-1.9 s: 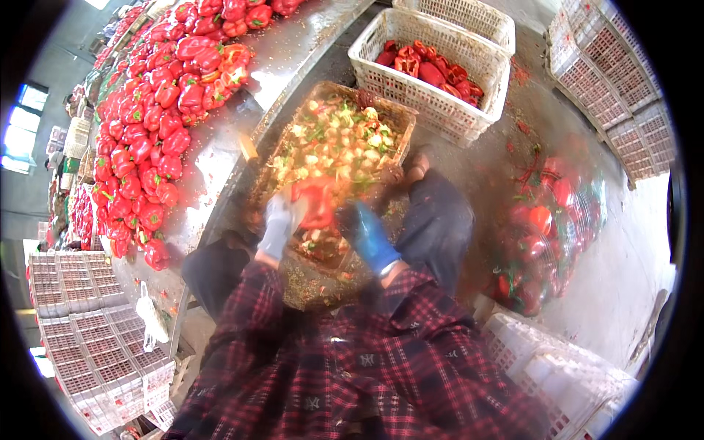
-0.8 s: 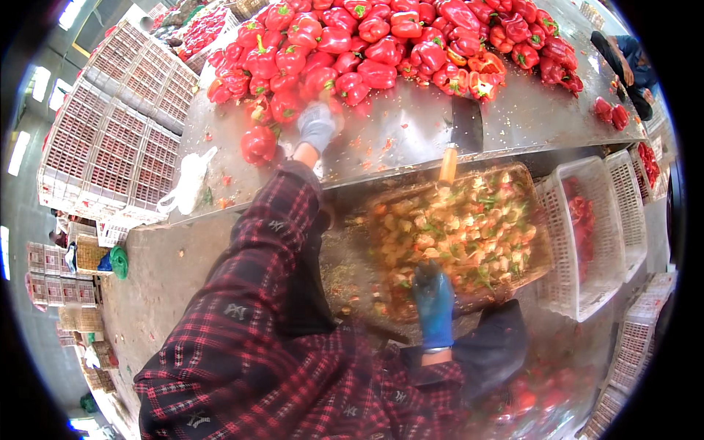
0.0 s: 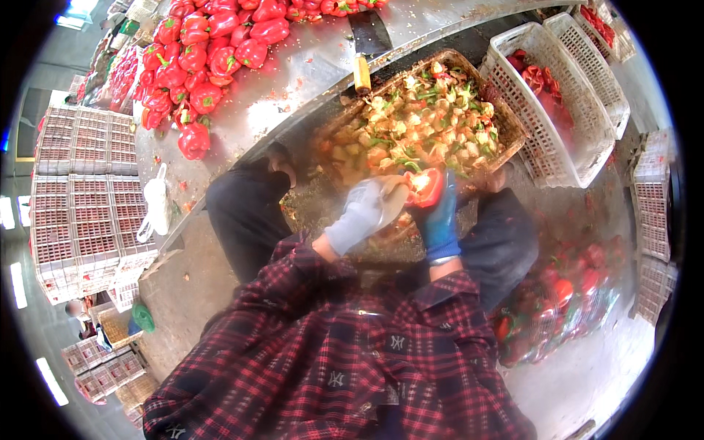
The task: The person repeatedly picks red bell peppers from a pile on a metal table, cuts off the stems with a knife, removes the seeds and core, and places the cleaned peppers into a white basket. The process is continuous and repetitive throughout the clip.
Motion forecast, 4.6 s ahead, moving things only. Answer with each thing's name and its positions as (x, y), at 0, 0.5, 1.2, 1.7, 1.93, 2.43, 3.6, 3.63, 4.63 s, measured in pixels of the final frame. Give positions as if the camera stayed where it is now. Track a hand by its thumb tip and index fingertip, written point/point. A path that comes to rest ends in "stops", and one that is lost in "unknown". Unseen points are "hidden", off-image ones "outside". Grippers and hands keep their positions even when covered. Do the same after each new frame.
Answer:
small red bell pepper piece: (424, 188) (436, 192) (427, 199) (409, 203) (411, 209) (416, 194) (419, 213) (419, 212) (430, 199)
left hand: (402, 192)/(404, 179) (427, 192)/(424, 207) (420, 180)/(424, 198) (408, 193)/(409, 204) (419, 199)/(412, 213) (411, 213)/(402, 210) (407, 216)/(408, 203) (408, 220)/(410, 206) (420, 176)/(414, 159)
right hand: (409, 190)/(429, 176) (450, 184)/(437, 171) (428, 180)/(430, 160) (422, 182)/(405, 173) (414, 193)/(409, 178) (409, 187)/(411, 180) (427, 191)/(413, 191) (428, 190)/(414, 189) (419, 195)/(430, 181)

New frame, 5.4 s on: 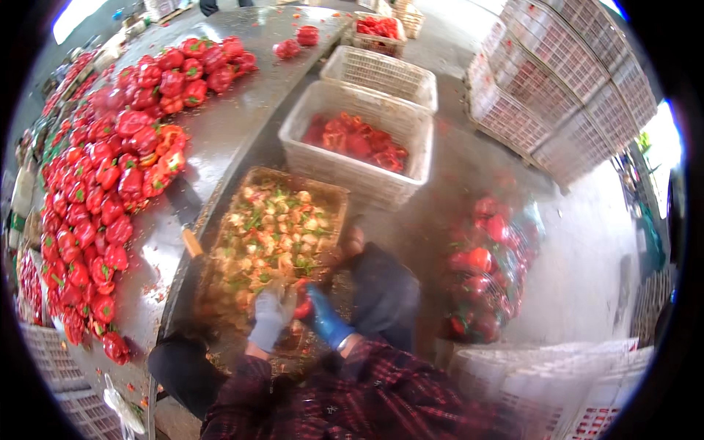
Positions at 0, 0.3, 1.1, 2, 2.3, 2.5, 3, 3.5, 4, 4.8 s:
small red bell pepper piece: (301, 301) (286, 297) (275, 296) (287, 300) (292, 296) (296, 299) (275, 298) (286, 295) hidden hidden
large red bell pepper: (116, 348) (116, 348) (116, 348) (116, 348) (116, 348) (116, 348) (116, 348) (116, 348) (116, 348) (200, 302)
left hand: (294, 296)/(290, 282) (289, 314)/(283, 291) (258, 301)/(253, 287) (289, 312)/(287, 301) (294, 309)/(291, 300) (288, 297)/(284, 294) (284, 311)/(278, 297) (261, 294)/(271, 287) (169, 300)/(173, 295) (207, 308)/(187, 278)
right hand: (305, 285)/(294, 284) (295, 287)/(285, 292) (281, 281)/(274, 274) (280, 300)/(275, 290) (289, 285)/(280, 282) (290, 286)/(281, 284) (280, 295)/(273, 287) (296, 275)/(284, 278) (338, 162)/(332, 160) (242, 277)/(233, 276)

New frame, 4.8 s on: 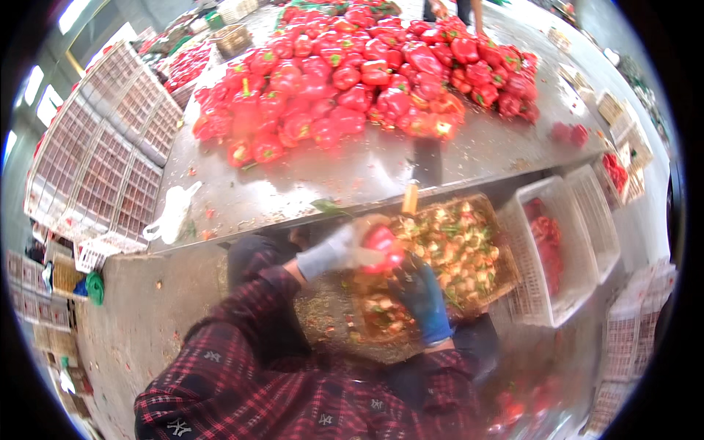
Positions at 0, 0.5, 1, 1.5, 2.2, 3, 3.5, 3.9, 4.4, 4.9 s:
cleaver with a wooden handle: (424, 170) (424, 170) (424, 170) (424, 170) (427, 168) (363, 187) (381, 187) (393, 183) (375, 182) (330, 184)
large red bell pepper: (381, 249) (438, 282) (444, 275) (447, 268) (438, 269) (402, 183) (398, 180) (402, 180) (404, 193) (427, 228)
left hand: (379, 256)/(384, 219) (439, 294)/(440, 255) (440, 293)/(447, 248) (456, 283)/(449, 248) (417, 193)/(412, 185) (347, 221)/(349, 189) (357, 231)/(360, 197) (358, 224)/(372, 189) (363, 188)/(367, 178) (319, 198)/(313, 180)
right hand: (427, 267)/(415, 256) (455, 280)/(442, 268) (462, 284)/(445, 267) (451, 288)/(451, 275) (444, 275)/(456, 259) (406, 178)/(419, 170) (406, 184)/(419, 175) (404, 190)/(416, 175) (404, 194)/(413, 184) (431, 236)/(439, 218)

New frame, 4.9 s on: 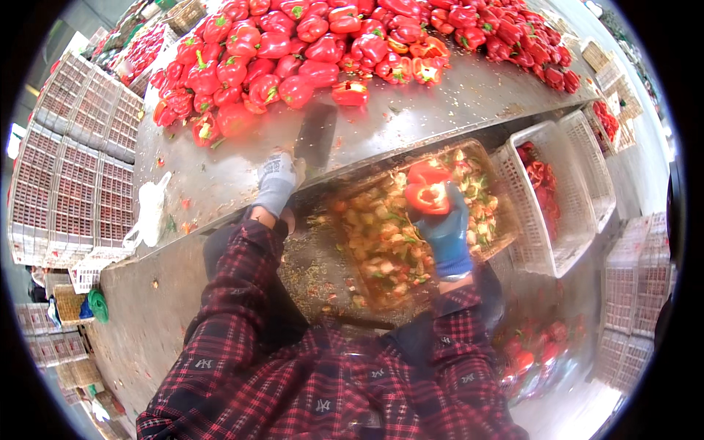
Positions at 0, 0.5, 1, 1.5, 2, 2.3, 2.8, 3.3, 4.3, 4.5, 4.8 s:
large red bell pepper: (428, 190) (423, 220) (434, 239) (443, 248) (433, 253) (430, 259) (427, 253) (423, 247) (444, 188) (432, 226) (419, 230)
left hand: (301, 163)/(291, 145) (433, 234)/(432, 218) (437, 256)/(435, 241) (438, 230)/(443, 238) (426, 251)/(428, 245) (429, 237)/(430, 229) (414, 240)/(416, 233) (422, 233)/(418, 226) (445, 207)/(436, 194) (424, 227)/(426, 215) (418, 232)/(422, 222)
right hand: (431, 196)/(439, 176) (434, 236)/(440, 216) (450, 239)/(436, 235) (458, 252)/(451, 230) (439, 242)/(433, 228) (437, 248)/(435, 235) (442, 242)/(432, 231) (436, 245)/(436, 230) (463, 236)/(448, 223) (457, 239)/(444, 228) (449, 242)/(438, 228)

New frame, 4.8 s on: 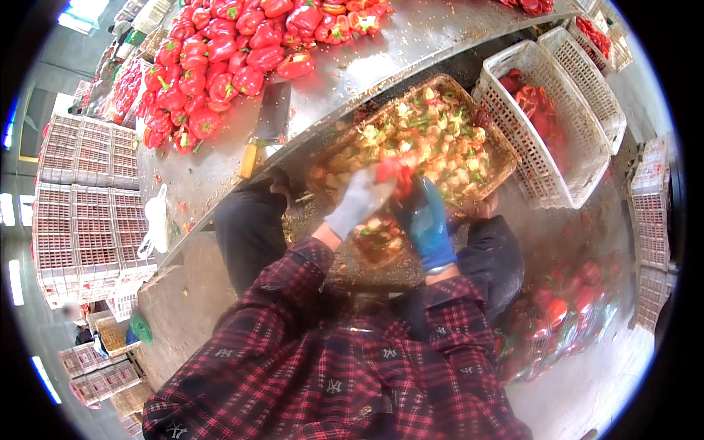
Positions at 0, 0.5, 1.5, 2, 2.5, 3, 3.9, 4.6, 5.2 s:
large red bell pepper: (395, 177) (416, 179) hidden hidden hidden hidden hidden hidden hidden
red bell pepper half: (296, 66) (296, 66) (296, 66) (329, 73) (433, 159) (441, 161) (429, 172) (444, 181) (443, 183)
left hand: (394, 179)/(398, 169) (408, 192)/(398, 172) (331, 114)/(332, 105) (337, 94)/(338, 80) (433, 178)/(431, 159) (419, 153)/(437, 157) (434, 185)/(428, 177) (434, 187)/(431, 179) (434, 183)/(424, 177)
right hand: (427, 182)/(415, 170) (416, 185)/(415, 177) (518, 147)/(512, 130) (452, 143)/(435, 134) (450, 162)/(441, 145) (438, 169)/(441, 144) (436, 160)/(430, 154) (447, 174)/(446, 158) (458, 170)/(447, 160)

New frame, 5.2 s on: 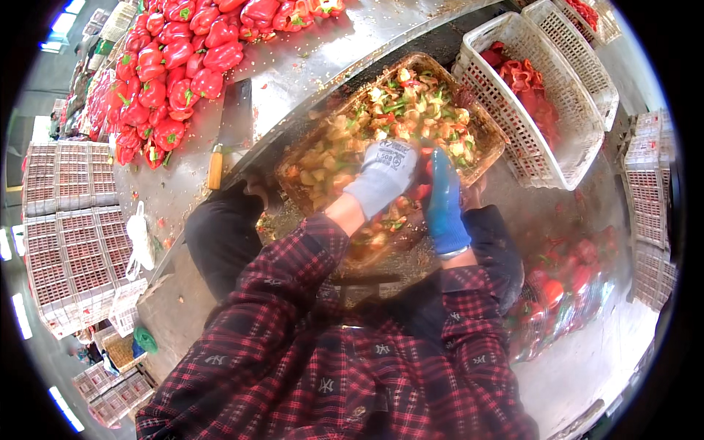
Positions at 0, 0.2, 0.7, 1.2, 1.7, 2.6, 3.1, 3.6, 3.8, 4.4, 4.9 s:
red bell pepper half: (424, 176) (425, 177) (430, 180) (419, 186) (418, 190) (415, 192) (416, 203) (422, 196) (424, 199) (415, 184) (408, 190)
left hand: (414, 175)/(403, 168) (389, 154)/(387, 155) (425, 159)/(425, 153) (407, 203)/(419, 189) (382, 197)/(380, 196) (407, 181)/(406, 174) (411, 202)/(405, 189) (417, 191)/(413, 186) (421, 190)/(414, 185) (402, 199)/(399, 195) (410, 213)/(410, 203)
right hand: (439, 160)/(427, 148) (429, 183)/(446, 154) (450, 162)/(432, 154) (437, 170)/(424, 160) (441, 168)/(425, 160) (433, 171)/(418, 168) (425, 176)/(415, 174) (433, 177)/(420, 168) (434, 173)/(420, 170) (413, 190)/(425, 163) (428, 174)/(412, 171)

